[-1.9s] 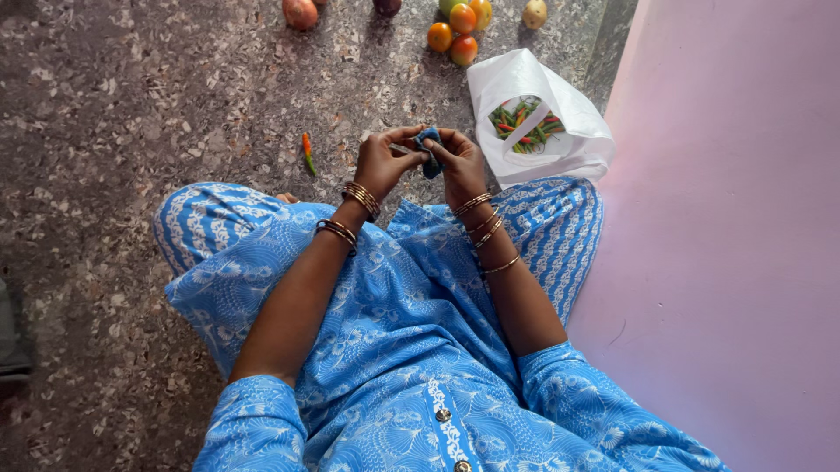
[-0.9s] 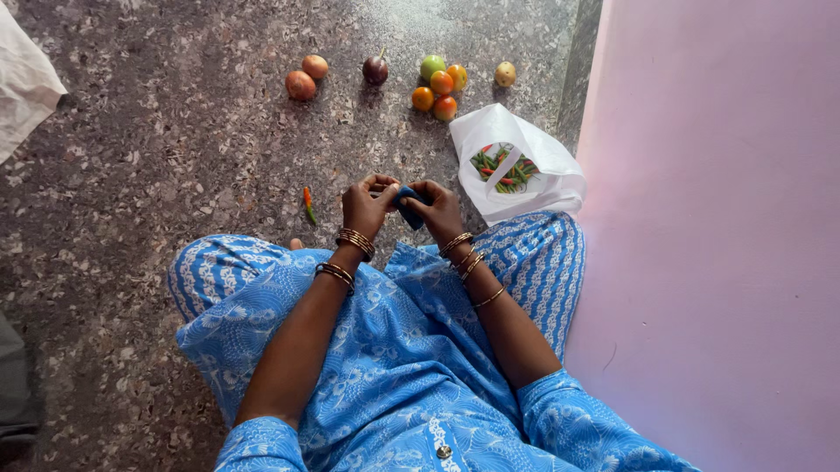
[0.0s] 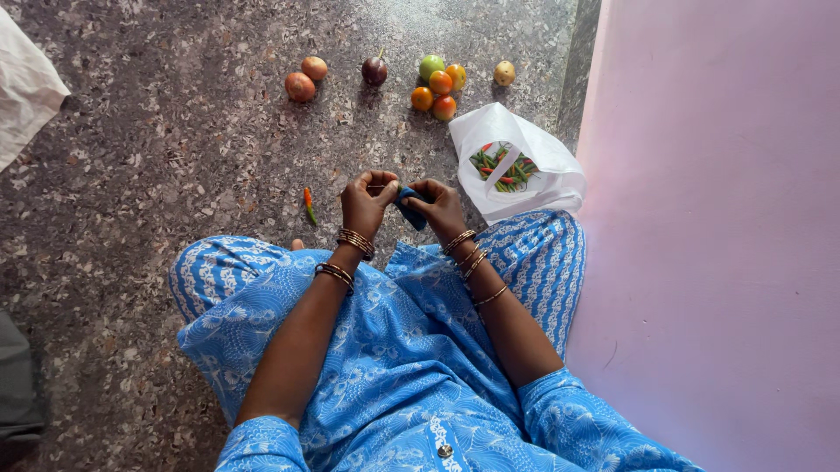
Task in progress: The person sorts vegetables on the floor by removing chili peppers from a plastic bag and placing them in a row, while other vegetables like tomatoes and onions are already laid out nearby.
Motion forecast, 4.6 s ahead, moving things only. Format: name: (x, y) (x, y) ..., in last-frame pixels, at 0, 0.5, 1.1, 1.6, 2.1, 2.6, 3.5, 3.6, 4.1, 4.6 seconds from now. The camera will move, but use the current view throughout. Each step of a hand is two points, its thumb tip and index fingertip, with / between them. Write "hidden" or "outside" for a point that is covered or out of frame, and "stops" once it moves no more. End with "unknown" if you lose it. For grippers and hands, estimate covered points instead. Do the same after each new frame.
small dark blue cloth: (411, 207) (410, 208) (412, 206) (412, 206) (414, 210) (417, 211) (422, 209) (425, 205) (519, 165) hidden
green chili pepper: hidden hidden hidden (399, 186) (359, 171) hidden hidden hidden (284, 190) (284, 190)
left hand: (395, 183)/(393, 179) (398, 182)/(392, 176) (397, 184)/(394, 177) (393, 179)/(394, 173) (355, 154)/(356, 153) (290, 179)/(296, 183) (261, 166)/(272, 175) (265, 165)/(273, 176) (390, 173)/(389, 167) (519, 200)/(524, 191)
right hand: (405, 200)/(407, 190) (406, 200)/(408, 191) (407, 198)/(409, 190) (406, 198)/(408, 190) (409, 202)/(410, 194) (413, 204)/(415, 193) (421, 200)/(422, 191) (422, 196)/(423, 188) (499, 163)/(504, 164) (529, 160)/(528, 160)

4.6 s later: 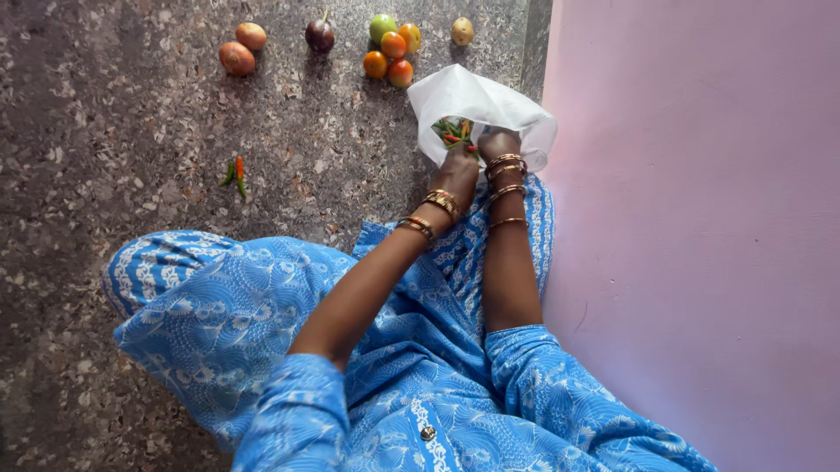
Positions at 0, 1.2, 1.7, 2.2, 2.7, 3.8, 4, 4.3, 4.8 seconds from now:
small dark blue cloth: hidden (499, 139) (505, 151) (436, 157) (382, 182) (370, 183) (378, 168) (378, 169) (373, 173)
dark green chili pepper: hidden hidden hidden (405, 174) (364, 175) (351, 187) hidden hidden hidden
left hand: (475, 172)/(480, 162) (458, 146)/(456, 149) (454, 155)/(452, 157) (399, 171)/(406, 173) (360, 177)/(366, 172) (363, 191)/(358, 163) (368, 193)/(370, 168) (358, 185)/(359, 161) (361, 184)/(358, 164)
right hand: (483, 128)/(483, 128) (489, 147)/(490, 137) (485, 154)/(490, 146) (441, 147)/(428, 132) (377, 179)/(379, 164) (361, 184)/(360, 175) (371, 168)/(370, 157) (377, 166)/(375, 151) (367, 172)/(367, 162)

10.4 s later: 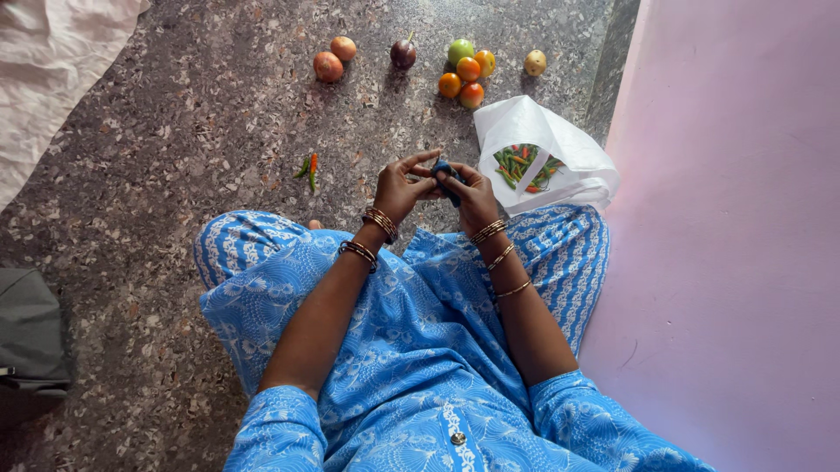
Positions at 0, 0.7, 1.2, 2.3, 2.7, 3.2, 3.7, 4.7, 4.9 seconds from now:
small dark blue cloth: (445, 178) (447, 184) (445, 181) (445, 182) (438, 185) (437, 186) (434, 195) (435, 187) (431, 188)
left hand: (437, 180)/(437, 149) (435, 186)/(434, 158) (437, 193)/(434, 153) (431, 182)/(429, 171) (430, 177)/(427, 167) (426, 170)/(425, 158) (427, 169)/(415, 163) (424, 164)/(421, 158) (420, 165)/(418, 154)
right hand: (444, 172)/(440, 167) (442, 176)/(439, 168) (442, 174)/(440, 168) (438, 175)/(439, 171) (437, 175)/(431, 174) (430, 180)/(431, 185) (422, 189)/(424, 188) (429, 180)/(428, 183) (425, 182)/(426, 184)

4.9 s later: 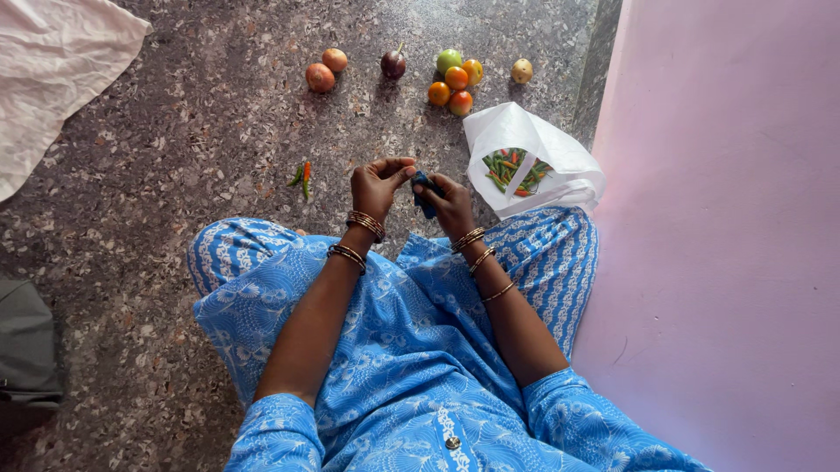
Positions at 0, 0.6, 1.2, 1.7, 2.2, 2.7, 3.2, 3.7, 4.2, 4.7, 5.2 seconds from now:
small dark blue cloth: (424, 193) (422, 197) (445, 180) (506, 169) (544, 172) (518, 159) (508, 155) (508, 162) (462, 180) (462, 173) (447, 179)
left hand: (412, 170)/(410, 160) (408, 166)/(405, 158) (365, 129)/(364, 119) (311, 149)/(306, 144) (297, 159)/(286, 156) (447, 180)/(446, 179) (504, 214)/(521, 186) (480, 195)/(486, 171) (431, 176)/(433, 172) (439, 187)/(438, 171) (433, 183)/(432, 175)
right hand: (417, 188)/(419, 189) (416, 192)/(414, 191) (445, 175)/(439, 174) (504, 164)/(497, 160) (543, 165)/(539, 156) (511, 167)/(515, 156) (510, 147)/(518, 152) (499, 170)/(505, 163) (448, 182)/(446, 176) (463, 170)/(465, 154) (448, 180)/(447, 169)

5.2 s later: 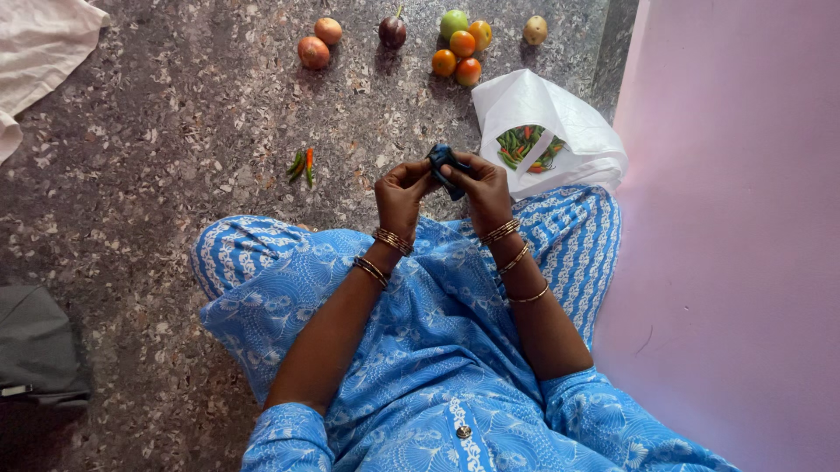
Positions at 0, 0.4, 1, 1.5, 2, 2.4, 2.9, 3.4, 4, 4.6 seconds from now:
left hand: (432, 171)/(431, 162) (446, 180)/(443, 169) (442, 180)/(441, 169) (438, 177)/(440, 166) (432, 172)/(437, 169) (441, 176)/(437, 171) (438, 177)/(438, 176) (432, 174)/(436, 166) (433, 172)/(425, 141) (434, 178)/(430, 138)

